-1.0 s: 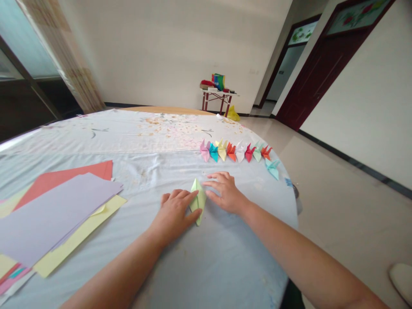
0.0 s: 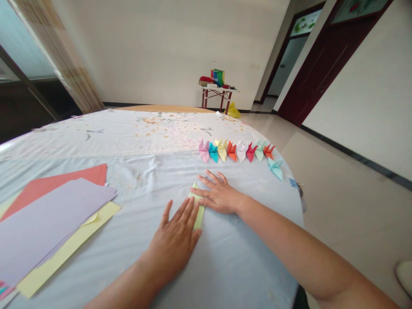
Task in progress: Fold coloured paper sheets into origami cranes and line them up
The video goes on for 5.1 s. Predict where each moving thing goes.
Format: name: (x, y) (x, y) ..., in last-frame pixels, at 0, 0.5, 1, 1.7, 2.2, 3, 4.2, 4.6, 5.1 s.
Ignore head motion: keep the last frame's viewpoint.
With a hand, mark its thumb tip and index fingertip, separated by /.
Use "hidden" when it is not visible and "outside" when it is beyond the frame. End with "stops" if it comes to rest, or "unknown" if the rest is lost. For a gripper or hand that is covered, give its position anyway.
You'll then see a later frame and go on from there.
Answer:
light green folded paper: (198, 207) (196, 204) (194, 201) (181, 203) (192, 198) (190, 198) (188, 201) (189, 201) (193, 200)
left hand: (201, 229)/(202, 207) (206, 251)/(207, 217) (198, 216)/(197, 215) (185, 199)/(184, 190) (186, 193)/(194, 192) (192, 198)/(196, 191) (185, 194)/(190, 191) (185, 193)/(192, 191) (192, 202)/(196, 195)
right hand: (200, 203)/(192, 190) (199, 190)/(192, 181) (203, 198)/(208, 197) (199, 197)/(184, 187) (195, 197)/(197, 185) (202, 199)/(195, 195) (200, 205)/(201, 203) (199, 201)/(203, 201) (202, 194)/(199, 194)

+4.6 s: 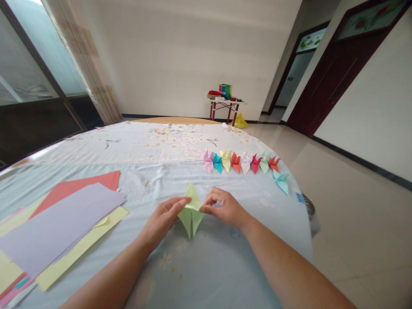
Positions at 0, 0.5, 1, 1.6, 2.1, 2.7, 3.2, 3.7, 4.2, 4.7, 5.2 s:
light green folded paper: (191, 209) (195, 209) (196, 214) (196, 210) (197, 217) (190, 205) (191, 204) (189, 208) (186, 212) stops
left hand: (188, 202)/(194, 200) (194, 211)/(198, 204) (197, 210)/(197, 210) (194, 208)/(190, 193) (195, 213)/(193, 198) (191, 201)/(187, 194) (191, 200)/(185, 189) (190, 197)/(190, 190) (187, 196)/(191, 194) (190, 197)/(192, 196) (191, 200)/(195, 203)
right hand: (201, 210)/(204, 211) (204, 204)/(201, 204) (204, 206)/(200, 206) (202, 207)/(205, 209) (200, 205)/(196, 205) (196, 210)/(195, 203) (208, 190)/(197, 193) (194, 206)/(193, 204) (190, 210)/(192, 208) (191, 213)/(192, 210) (200, 203)/(198, 210)

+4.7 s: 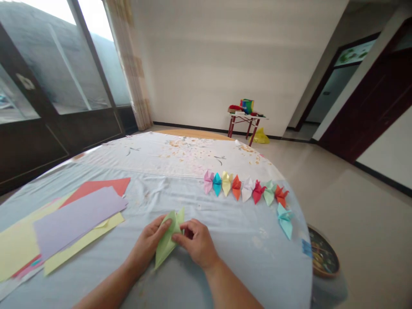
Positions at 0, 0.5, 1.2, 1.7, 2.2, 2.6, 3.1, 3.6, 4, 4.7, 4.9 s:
light green folded paper: (168, 238) (170, 236) (172, 237) (173, 234) (175, 231) (177, 227) (173, 233) (176, 236) (177, 236) (175, 226) (174, 227)
left hand: (173, 221)/(179, 218) (173, 224)/(180, 227) (174, 221)/(183, 228) (180, 234)/(184, 226) (181, 232)/(184, 224) (179, 231)/(184, 221) (184, 234)/(185, 226) (185, 238)/(187, 228) (185, 237)/(187, 225) (180, 224)/(182, 214) (180, 224)/(183, 214)
right hand: (172, 237)/(176, 233) (182, 229)/(182, 234) (180, 226)/(182, 232) (185, 223)/(185, 225) (183, 219)/(185, 216) (187, 219)/(182, 223) (184, 221)/(185, 216) (186, 218)/(189, 219) (186, 218)/(188, 219) (184, 221)/(190, 213) (180, 223)/(186, 218)

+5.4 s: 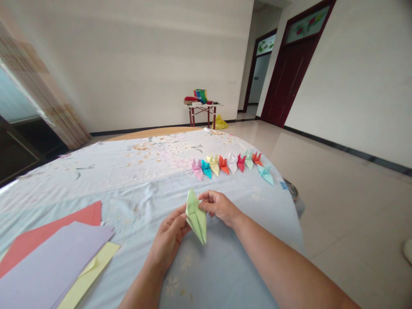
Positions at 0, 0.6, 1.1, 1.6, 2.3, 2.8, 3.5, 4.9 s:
light green folded paper: (196, 217) (194, 220) (197, 226) stops
left hand: (187, 214)/(194, 202) (192, 215)/(188, 205) (193, 224)/(194, 224) (201, 235)/(201, 231) (199, 237)/(200, 229) (197, 237)/(198, 223) stops
right hand: (198, 206)/(198, 201) (197, 213)/(197, 204) (200, 218)/(199, 211) (200, 222)/(200, 215) (197, 209)/(198, 206) (195, 205)/(198, 205) (196, 205)/(197, 203) (192, 204)/(190, 201)

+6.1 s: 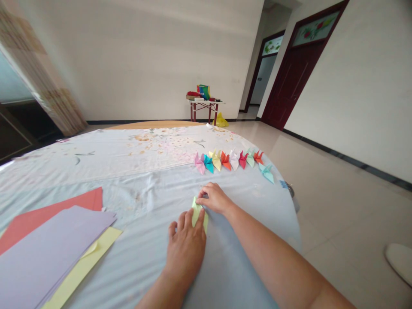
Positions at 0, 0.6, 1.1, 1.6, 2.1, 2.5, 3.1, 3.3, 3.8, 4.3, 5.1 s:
left hand: (199, 229)/(204, 211) (200, 229)/(205, 212) (201, 230)/(205, 212) (201, 229)/(204, 211) (200, 229)/(202, 213) (200, 229)/(202, 213) (192, 228)/(194, 212) (195, 243)/(196, 222) (201, 242)/(202, 222) (204, 245)/(206, 222) (196, 236)/(199, 217)
right hand: (197, 202)/(199, 199) (197, 202)/(198, 199) (199, 195)/(200, 196) (195, 203)/(199, 199) (194, 205)/(198, 199) (196, 197)/(198, 198) (194, 208)/(198, 197) (193, 208)/(198, 197) (201, 214)/(205, 204) (204, 214)/(208, 201) (201, 220)/(206, 209)

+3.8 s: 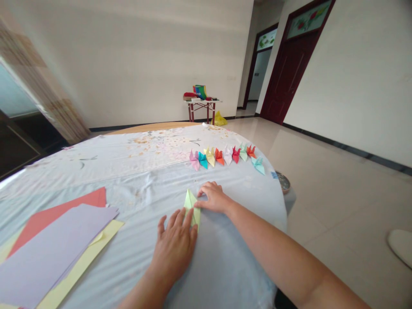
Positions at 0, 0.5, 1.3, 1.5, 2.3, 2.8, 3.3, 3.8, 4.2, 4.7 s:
right hand: (194, 205)/(198, 196) (197, 206)/(201, 194) (194, 210)/(199, 201) (194, 210)/(200, 201) (193, 203)/(191, 195) (194, 202)/(189, 197) (194, 199)/(194, 198) stops

